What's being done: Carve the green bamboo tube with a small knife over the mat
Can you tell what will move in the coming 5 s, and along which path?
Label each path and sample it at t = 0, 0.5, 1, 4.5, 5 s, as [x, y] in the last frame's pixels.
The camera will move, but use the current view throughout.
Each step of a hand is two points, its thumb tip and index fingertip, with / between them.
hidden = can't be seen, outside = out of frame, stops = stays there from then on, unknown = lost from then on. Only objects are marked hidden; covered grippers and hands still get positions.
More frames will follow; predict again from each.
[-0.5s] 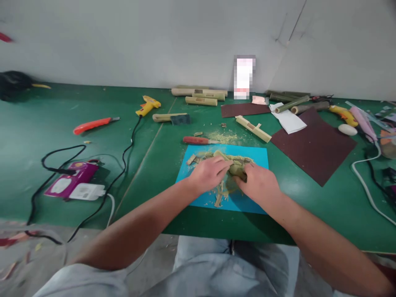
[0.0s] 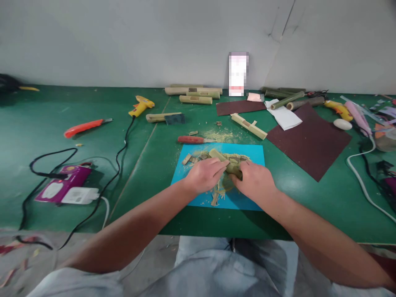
small thin brown sandpaper strip: [224, 163] [212, 153] [220, 158] [215, 154] [216, 155]
left hand: [222, 165]/[226, 161] [213, 157]/[216, 152] [220, 163]/[224, 159] stops

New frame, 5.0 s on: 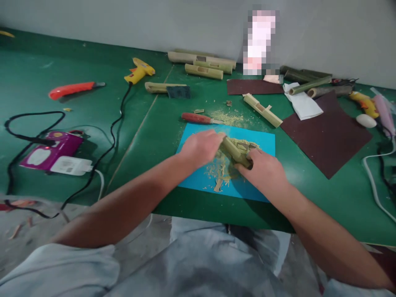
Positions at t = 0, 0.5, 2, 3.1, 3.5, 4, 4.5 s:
short green bamboo tube with a notch: [236, 153] [233, 150] [233, 149] [232, 146] stops
small thin brown sandpaper strip: [223, 139] [240, 158] [237, 157] [219, 137] stops
left hand: [225, 147]/[229, 144] [231, 156]/[234, 155] [229, 151]/[234, 147] [219, 141]/[224, 135] stops
right hand: [240, 164]/[247, 162] [241, 164]/[247, 162] [243, 163]/[249, 164] [237, 153]/[238, 154] [231, 152]/[236, 152] stops

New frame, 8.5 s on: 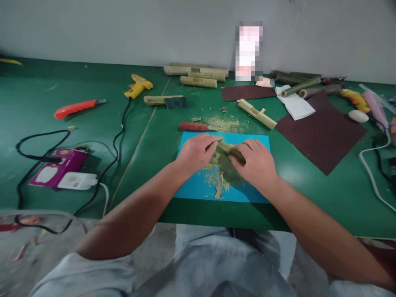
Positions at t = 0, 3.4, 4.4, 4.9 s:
small thin brown sandpaper strip: [214, 144] [230, 149] [230, 149] [226, 150]
left hand: [216, 142]/[221, 140] [227, 151]/[232, 147] stops

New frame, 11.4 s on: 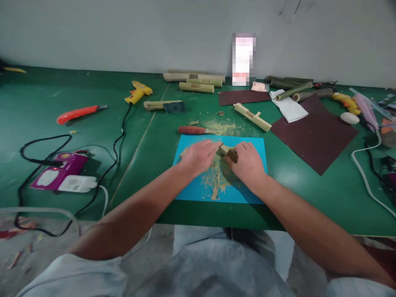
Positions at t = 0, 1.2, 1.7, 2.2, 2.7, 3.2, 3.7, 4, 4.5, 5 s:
small thin brown sandpaper strip: [219, 146] [218, 143] [222, 148] [220, 146] [225, 152] [223, 151] [220, 147] [218, 152] [219, 141] [211, 145]
left hand: [219, 152]/[224, 147] [219, 153]/[223, 147] [220, 153]/[225, 148] [219, 152]/[224, 146] [221, 153]/[226, 148] [220, 153]/[226, 147] [219, 152]/[224, 146] [222, 153]/[226, 148] [216, 141]/[220, 143] [215, 144]/[220, 141]
right hand: [229, 154]/[233, 156] [229, 154]/[232, 156] [229, 154]/[232, 156] [229, 154]/[233, 156] [230, 154]/[232, 156] [229, 154]/[233, 156] [229, 155]/[233, 156] [229, 154]/[233, 156] [228, 155]/[234, 156] [233, 160]/[240, 159]

